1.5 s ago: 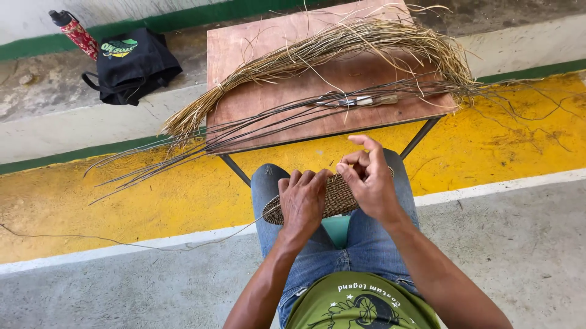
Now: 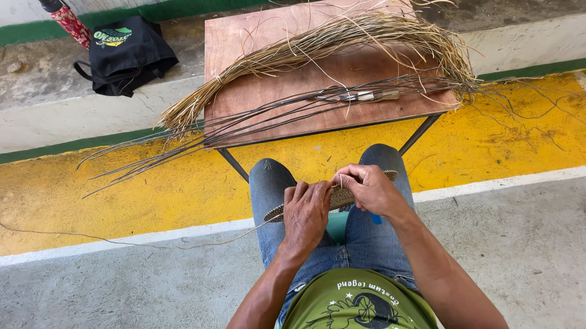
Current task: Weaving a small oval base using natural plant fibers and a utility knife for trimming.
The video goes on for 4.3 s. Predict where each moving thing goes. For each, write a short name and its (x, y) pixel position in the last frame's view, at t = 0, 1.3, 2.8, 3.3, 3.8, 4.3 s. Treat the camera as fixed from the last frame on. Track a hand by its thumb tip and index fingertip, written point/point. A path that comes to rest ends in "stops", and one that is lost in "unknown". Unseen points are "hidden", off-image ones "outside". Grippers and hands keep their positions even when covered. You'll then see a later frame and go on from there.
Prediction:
oval woven fiber base: (335, 196) (345, 183) (362, 177) stops
blue-handled awl tool: (374, 216) (367, 222) (368, 222) (370, 221) (365, 225) (362, 225)
left hand: (332, 192)/(329, 184) (334, 183)/(330, 178) (349, 198)/(346, 188) (349, 200)/(346, 189) (348, 201)/(346, 189) (344, 204)/(343, 191)
right hand: (337, 177)/(333, 180) (363, 231)/(364, 205) (367, 208)/(356, 191) (367, 206)/(354, 194) (361, 212)/(352, 195) (359, 217)/(349, 198)

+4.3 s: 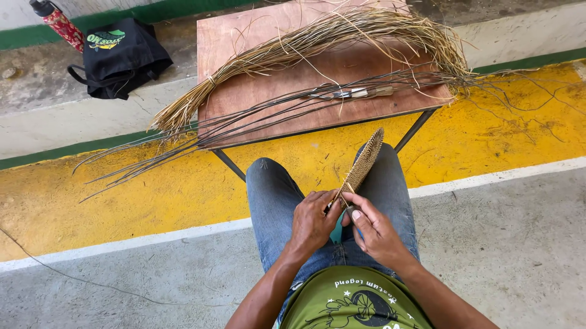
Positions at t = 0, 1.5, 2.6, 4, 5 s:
oval woven fiber base: (353, 176) (352, 176) (335, 191) (324, 183) (326, 185)
blue-handled awl tool: (357, 223) (354, 228) (382, 193) hidden (354, 169)
left hand: (339, 202)/(338, 189) (335, 207)/(335, 186) (309, 197)/(316, 185) (313, 178)/(314, 165) (318, 183)/(319, 173)
right hand: (354, 215)/(344, 196) (351, 213)/(340, 200) (365, 192)/(369, 184) (328, 158)/(325, 149) (334, 162)/(335, 157)

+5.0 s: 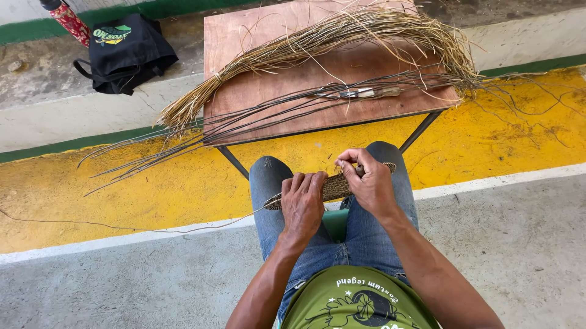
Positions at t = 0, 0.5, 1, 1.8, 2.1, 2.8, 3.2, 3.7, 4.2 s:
left hand: (324, 184)/(324, 175) (324, 186)/(325, 171) (319, 188)/(336, 165) (324, 173)/(322, 170) (326, 175)/(322, 173) (318, 183)/(321, 171) (320, 184)/(323, 173) (321, 185)/(324, 171) (319, 187)/(332, 164)
right hand: (341, 163)/(341, 159) (342, 165)/(342, 159) (339, 171)/(337, 168) (340, 198)/(339, 193) (333, 189)/(335, 178) (340, 159)/(334, 148) (336, 166)/(332, 158) (337, 166)/(335, 158) (337, 174)/(332, 173)

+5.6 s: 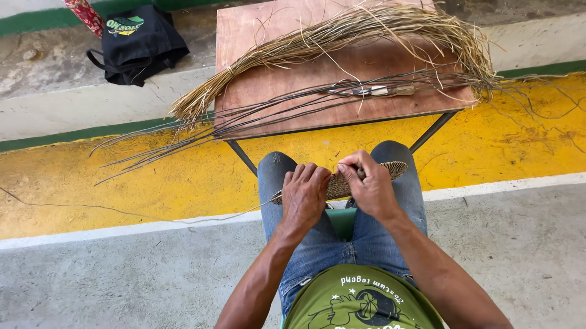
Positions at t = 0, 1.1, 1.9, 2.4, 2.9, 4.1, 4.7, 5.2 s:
left hand: (331, 178)/(327, 176) (326, 186)/(329, 174) (323, 182)/(333, 165) (321, 176)/(331, 160) (325, 169)/(325, 156) (335, 177)/(325, 176) (330, 180)/(324, 176) (325, 184)/(328, 167)
right hand: (343, 165)/(347, 161) (344, 170)/(339, 163) (350, 174)/(347, 158) (337, 198)/(337, 189) (336, 179)/(336, 169) (338, 165)/(343, 149) (336, 174)/(333, 167) (336, 174)/(331, 170)

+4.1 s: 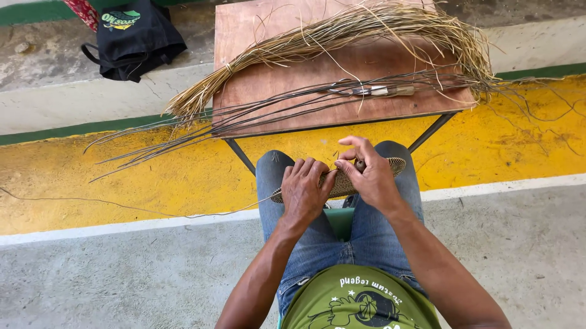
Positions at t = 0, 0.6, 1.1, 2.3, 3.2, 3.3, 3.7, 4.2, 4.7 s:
blue-handled awl tool: (360, 165) (360, 169) (359, 169) hidden (352, 171) (351, 173) (353, 171) (351, 175) (352, 176)
left hand: (336, 173)/(326, 173) (331, 176)/(325, 172) (325, 181)/(329, 163) (323, 168)/(322, 160) (321, 174)/(317, 170) (320, 175)/(315, 173) (325, 168)/(317, 165) (313, 182)/(306, 176) (321, 179)/(314, 171)
right hand: (339, 162)/(344, 146) (337, 171)/(333, 164) (336, 171)/(331, 167) (332, 180)/(332, 170) stops

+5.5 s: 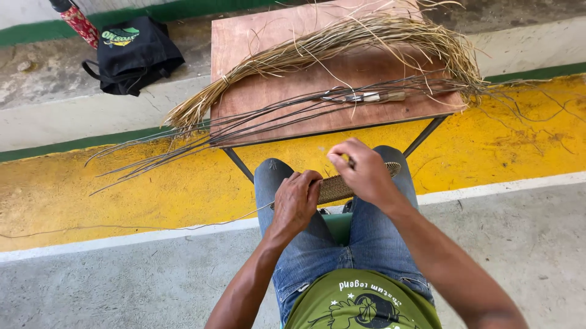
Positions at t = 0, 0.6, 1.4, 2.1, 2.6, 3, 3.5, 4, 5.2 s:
oval woven fiber base: (335, 187) (338, 188) (340, 187) (342, 189) (346, 193) (348, 196) (340, 215) stops
blue-handled awl tool: (350, 162) (350, 242) (343, 229) (337, 234) (339, 238) (316, 234) (317, 260) stops
knife with white-wrapped wooden handle: (375, 97) (375, 97) (375, 97) (375, 97) (375, 97) (375, 97) (375, 97) (376, 106) (376, 115)
bunch of dark fiber strands: (278, 113) (278, 113) (278, 113) (278, 113) (278, 113) (278, 113) (278, 113) (278, 113) (278, 89)
left hand: (321, 182)/(319, 180) (327, 179)/(326, 176) (330, 181)/(330, 179) (332, 187)/(331, 184) (334, 199)/(334, 194) (314, 196)/(320, 190) (326, 248)/(327, 239) (329, 215)/(323, 204) (297, 99)/(295, 97)
right hand: (330, 164)/(331, 162) (340, 223)/(336, 209) (338, 201)/(331, 201) (333, 207)/(330, 203) (336, 210)/(331, 206) (402, 131)/(401, 127) (390, 112)/(392, 94) (382, 116)/(387, 103) (370, 123)/(371, 111)

